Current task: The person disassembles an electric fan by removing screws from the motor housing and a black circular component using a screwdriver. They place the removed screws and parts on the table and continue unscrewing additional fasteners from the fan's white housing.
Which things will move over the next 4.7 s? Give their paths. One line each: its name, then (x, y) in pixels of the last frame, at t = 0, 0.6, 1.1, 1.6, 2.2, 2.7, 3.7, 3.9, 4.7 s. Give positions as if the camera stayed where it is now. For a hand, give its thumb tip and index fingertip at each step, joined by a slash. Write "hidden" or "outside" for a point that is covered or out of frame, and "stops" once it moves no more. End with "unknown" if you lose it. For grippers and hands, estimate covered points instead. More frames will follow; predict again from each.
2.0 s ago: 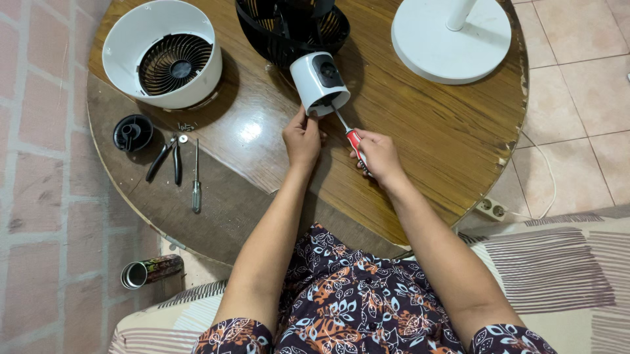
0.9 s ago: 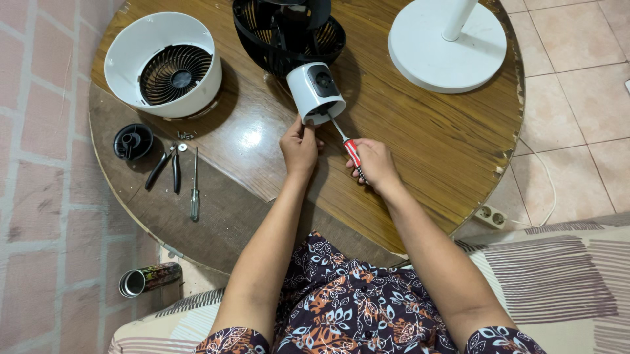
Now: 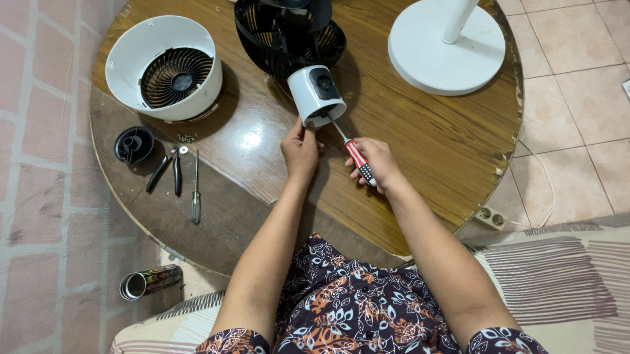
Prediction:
right hand: (361, 143)/(352, 140) (354, 155)/(355, 135) (358, 155)/(364, 132) (361, 145)/(357, 140) (362, 156)/(355, 134) (361, 144)/(356, 134) (363, 145)/(350, 147) (365, 148)/(351, 152) (362, 151)/(350, 147)

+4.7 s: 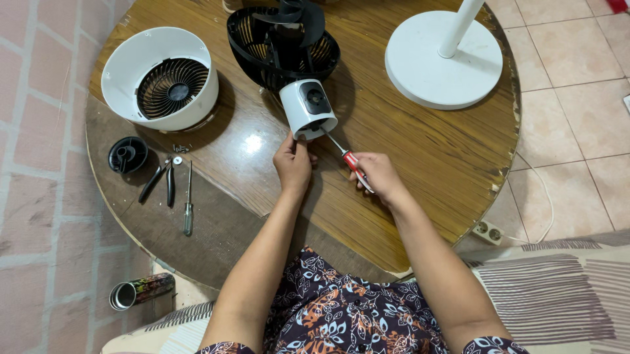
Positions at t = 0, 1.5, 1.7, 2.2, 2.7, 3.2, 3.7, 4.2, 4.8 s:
red and white flag-pattern screwdriver: (348, 158) (352, 152) (352, 152) (357, 154) (361, 163) (354, 153) (354, 158) (418, 144) (423, 139)
small metal screw: hidden hidden hidden hidden (314, 139) (307, 133) (306, 141) (373, 146) (382, 154)
left hand: (302, 134)/(301, 123) (304, 131)/(301, 118) (304, 131)/(300, 118) (304, 130)/(301, 120) (305, 134)/(306, 129) (279, 148)/(276, 137) (299, 134)/(310, 134) (371, 146)/(376, 147) (380, 154)/(379, 154)
right hand: (358, 161)/(346, 157) (356, 168)/(356, 147) (345, 162)/(354, 145) (356, 167)/(360, 152) (363, 177)/(361, 161) (355, 170)/(351, 153) (360, 175)/(354, 156) (432, 157)/(434, 143) (427, 148)/(441, 131)

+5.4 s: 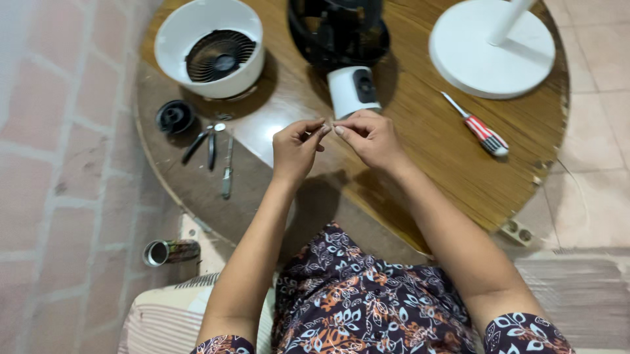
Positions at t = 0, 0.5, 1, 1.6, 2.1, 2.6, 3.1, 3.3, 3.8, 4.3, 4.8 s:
black round plate with small silver motor: hidden hidden hidden hidden hidden hidden hidden (365, 114) (358, 135) (330, 142) (320, 142)
small metal screw: (331, 124) (259, 125) (229, 108) hidden hidden hidden hidden hidden hidden hidden hidden
left hand: (326, 127)/(324, 120) (251, 131)/(252, 120) (229, 143)/(218, 132) (245, 137)/(238, 128) (331, 141)/(322, 126) (354, 118)/(345, 100) (349, 117)/(345, 103) (355, 120)/(343, 102) (350, 150)/(342, 143) (314, 155)/(315, 152) (306, 154)/(306, 149)
right hand: (339, 130)/(336, 124) (269, 129)/(269, 130) (232, 109)/(235, 107) (263, 135)/(262, 128) (366, 133)/(369, 127) (365, 112)/(377, 112) (367, 118)/(381, 133) (369, 119)/(380, 130) (363, 146)/(366, 137) (349, 150)/(354, 142) (333, 158)/(335, 150)

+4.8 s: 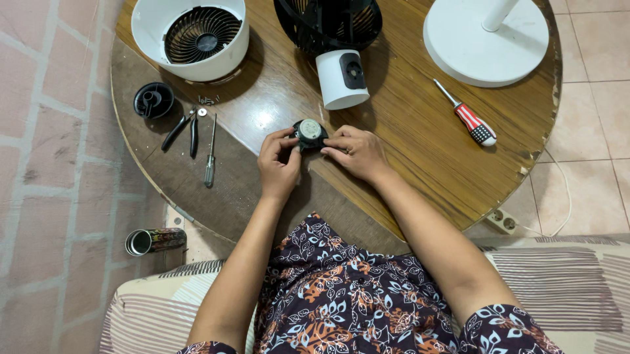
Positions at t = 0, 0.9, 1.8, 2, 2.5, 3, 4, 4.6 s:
red and white flag-pattern screwdriver: (465, 113) (465, 113) (471, 117) (474, 117) (401, 124) (333, 131) (323, 139) (323, 140)
black round plate with small silver motor: (310, 134) (309, 136) (309, 136) (309, 136) (315, 132) (281, 124) stops
left hand: (296, 147)/(295, 141) (291, 142)/(280, 121) (446, 141)/(458, 120) (429, 137)/(440, 119) (319, 123)/(305, 102) (287, 129)/(266, 121) (286, 127)/(271, 116) (286, 128)/(273, 116)
right hand: (324, 152)/(326, 143) (358, 144)/(356, 136) (471, 128)/(487, 114) (473, 127)/(488, 115) (401, 132)/(410, 121) (335, 139)/(335, 130) (328, 148)/(324, 133) (330, 149)/(326, 134)

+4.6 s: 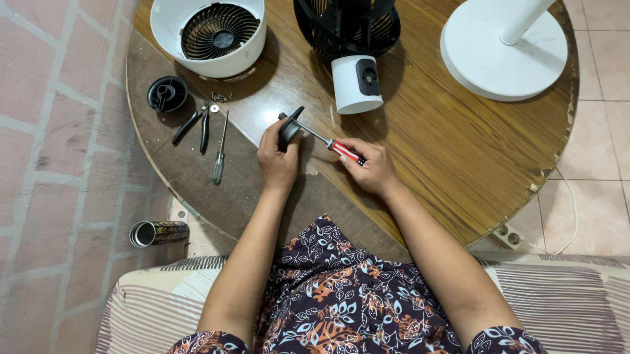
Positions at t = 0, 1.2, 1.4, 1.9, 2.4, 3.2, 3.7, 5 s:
right hand: (342, 157)/(339, 141) (348, 159)/(349, 144) (349, 159)/(349, 147) (354, 153)/(346, 155) (346, 162)/(344, 144) (353, 165)/(355, 146) (356, 164)/(351, 146) (353, 163)/(343, 134)

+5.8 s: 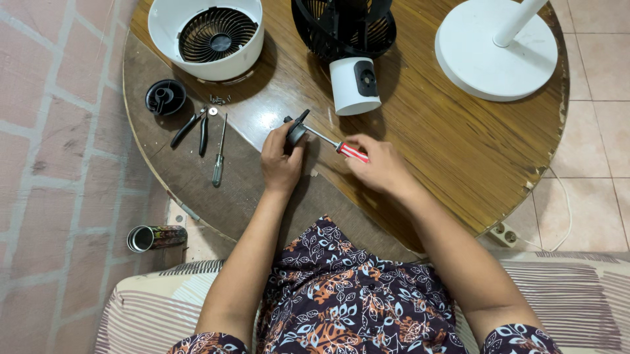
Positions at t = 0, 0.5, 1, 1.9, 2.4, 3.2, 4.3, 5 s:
red and white flag-pattern screwdriver: (342, 148) (341, 145) (342, 147) (344, 149) (343, 147) (346, 150) (362, 154) (356, 159)
black round plate with small silver motor: (295, 130) (294, 128) (296, 128) (296, 130) (296, 129) (299, 131) (309, 138) (312, 137)
left hand: (304, 137)/(292, 123) (303, 136)/(290, 122) (304, 137)/(292, 122) (306, 137)/(294, 124) (304, 137)/(293, 123) (308, 137)/(296, 124) (316, 142)/(301, 119) (299, 141)/(298, 134)
right hand: (351, 159)/(348, 139) (356, 161)/(350, 138) (358, 161)/(353, 144) (354, 162)/(354, 149) (358, 160)/(354, 142) (353, 159)/(349, 147) (366, 165)/(368, 151) (364, 169)/(363, 156)

